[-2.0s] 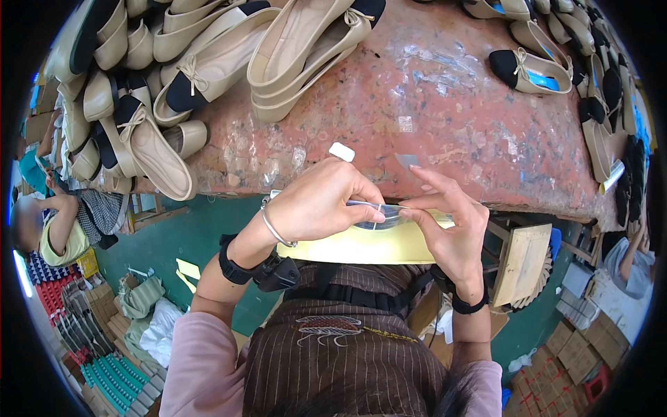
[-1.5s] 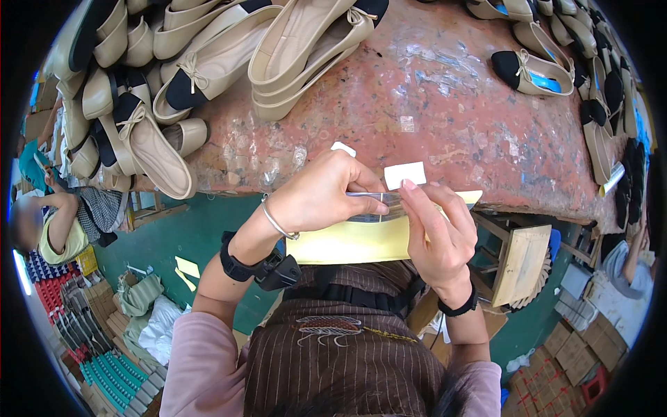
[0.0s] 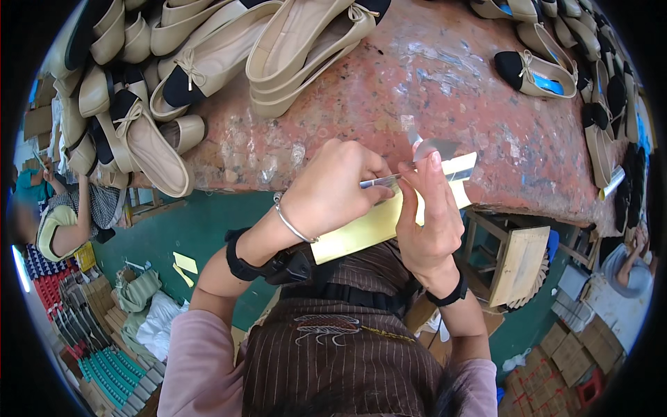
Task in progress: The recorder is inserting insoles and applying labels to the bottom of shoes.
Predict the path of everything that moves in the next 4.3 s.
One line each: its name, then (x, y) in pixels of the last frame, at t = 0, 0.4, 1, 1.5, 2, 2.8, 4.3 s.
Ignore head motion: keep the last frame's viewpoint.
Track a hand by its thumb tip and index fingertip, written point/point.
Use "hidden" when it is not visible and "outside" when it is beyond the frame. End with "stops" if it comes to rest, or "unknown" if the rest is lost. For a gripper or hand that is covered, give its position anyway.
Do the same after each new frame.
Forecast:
yellow label backing sheet: (386, 214) (396, 192) (404, 90) stops
beige flat with black toe 1: (299, 33) (299, 33) (315, 1) (321, 39) (311, 122) (181, 131) (181, 131)
beige flat with black toe 2: (316, 58) (316, 58) (316, 58) (316, 58) (316, 58) (316, 58) (300, 129)
small silver label 1: (384, 182) (421, 169) (473, 150) (408, 118) (334, 175) hidden hidden
small silver label 2: (414, 139) (412, 125) (510, 115) outside (441, 51) (440, 135) (318, 154)
small silver label 3: (438, 149) (430, 147) (562, 131) hidden hidden (532, 83) (441, 34)
left hand: (383, 192)/(380, 177) (379, 185)/(399, 166) (302, 58)/(291, 42) (253, 73)/(322, 61) (261, 194)/(308, 175) (249, 128)/(233, 102) (255, 194)/(270, 166)
right hand: (407, 179)/(430, 154) (414, 171)/(428, 147) (485, 159)/(552, 136) unknown

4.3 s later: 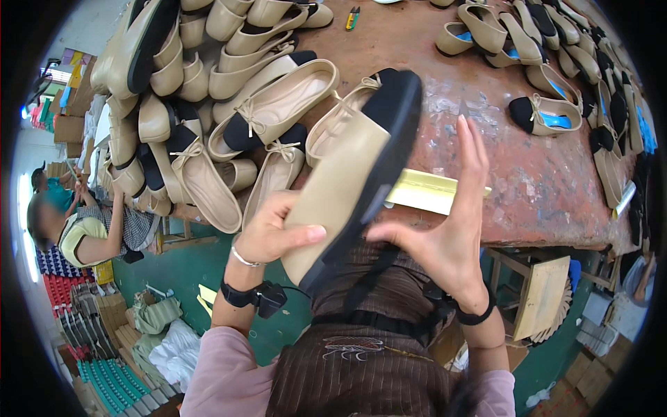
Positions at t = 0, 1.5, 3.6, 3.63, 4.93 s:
yellow label backing sheet: (422, 192) (428, 203) (444, 165) (444, 166) (462, 140)
beige flat with black toe 1: (275, 177) (275, 177) (268, 185) (257, 185) outside
beige flat with black toe 2: (354, 182) (273, 158) (278, 167) (266, 165) outside
beige flat with black toe 3: (339, 120) (363, 134) (254, 152) (240, 145) outside
small silver label 3: (464, 108) (448, 196) hidden hidden hidden
left hand: (318, 234)/(329, 212) (320, 133)/(343, 120) (283, 217)/(244, 202) (270, 215)/(226, 201) outside
right hand: (377, 221)/(466, 116) (452, 203)/(466, 187) (476, 184)/(477, 173) (476, 184)/(477, 173) (493, 160)/(494, 149)

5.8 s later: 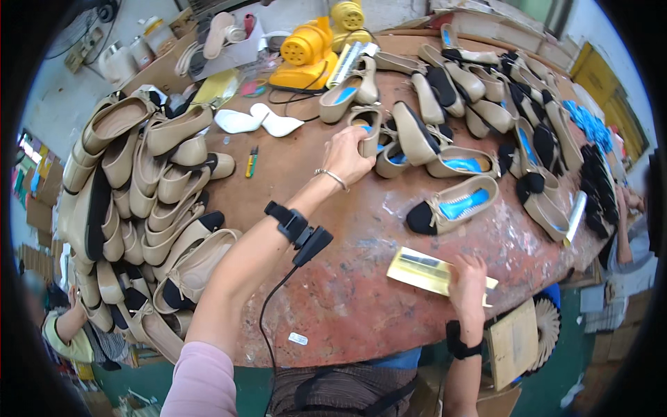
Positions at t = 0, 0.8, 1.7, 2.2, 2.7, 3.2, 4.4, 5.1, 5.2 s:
beige flat with black toe 4: (365, 146) (360, 156) (367, 149) (302, 341) (300, 342) (300, 344) (334, 316) stops
beige flat with black toe 5: (364, 125) (324, 166) stops
white and beige insole 1: (277, 122) (271, 107) (478, 277) (409, 328) (308, 347) (308, 346) (324, 352) (331, 321) (329, 322)
white and beige insole 2: (238, 121) (247, 111) (399, 236) stops
left hand: (371, 162)/(360, 140) (275, 118)/(269, 120) (352, 175)/(344, 170) (257, 363)/(253, 358) (288, 370)/(240, 335) (286, 375)/(246, 334) (320, 386)/(317, 372) (327, 383)/(320, 373) (327, 384)/(321, 373)
right hand: (451, 268)/(450, 264) (464, 267)/(463, 260) (489, 254)/(478, 244) (416, 318)/(406, 294) (281, 362)/(273, 351) (277, 367)/(260, 352) (324, 367)/(318, 352) (319, 333)/(321, 309) (319, 339)/(319, 314)

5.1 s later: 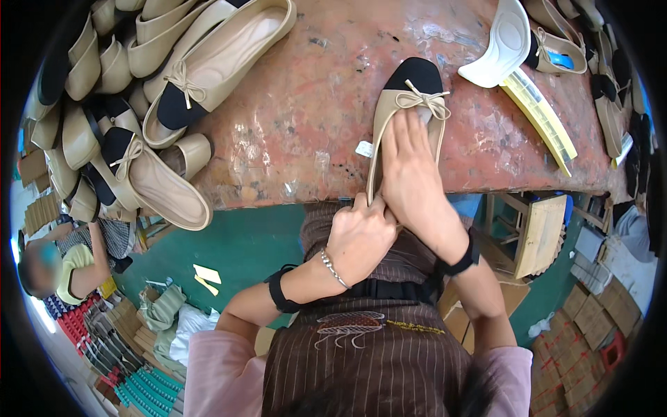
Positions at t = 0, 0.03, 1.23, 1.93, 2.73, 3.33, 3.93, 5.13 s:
beige flat with black toe 4: (409, 130) (408, 131) (406, 129) (408, 130) (390, 128) (288, 107) stops
beige flat with black toe 5: outside outside outside outside outside outside (421, 114) (401, 166)
white and beige insole 1: (413, 130) (412, 131) (403, 150) (406, 149) (388, 143) (283, 119) stops
white and beige insole 2: (501, 47) (501, 47) (501, 47) (501, 47) (501, 47) (513, 13) (542, 181) (415, 169)
left hand: (390, 227)/(381, 212) (388, 229)/(381, 213) (392, 224)/(390, 204) (392, 226)/(395, 189) (389, 217)/(376, 209) (396, 16)/outside (374, 157)/(379, 143) (375, 217)/(315, 144)
right hand: (389, 150)/(393, 115) (389, 158)/(393, 121) (387, 133)/(390, 106) (390, 126)/(393, 115) (494, 116)/(477, 88) (530, 39)/(526, 26) (585, 154)/(549, 133) (363, 195)/(347, 174)

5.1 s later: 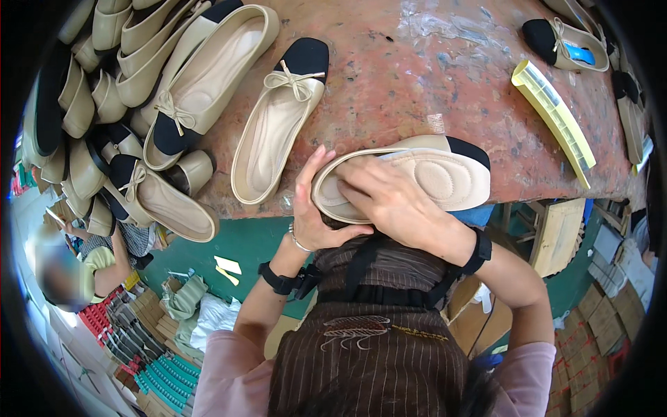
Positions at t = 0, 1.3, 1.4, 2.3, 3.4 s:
beige flat with black toe 5: (401, 179) (434, 130) (431, 129) (434, 134) (272, 91)
white and beige insole 2: (417, 181) (425, 189) (427, 173) (427, 155) (261, 110)
left hand: (374, 231)/(304, 168) (402, 227)/(398, 218) (398, 230)/(399, 205) (403, 226)/(402, 203) (253, 182)/(243, 173)
right hand: (361, 210)/(345, 188) (425, 217)/(425, 205) (426, 193)/(422, 174) (430, 138)/(447, 97) (548, 106)/(552, 97)

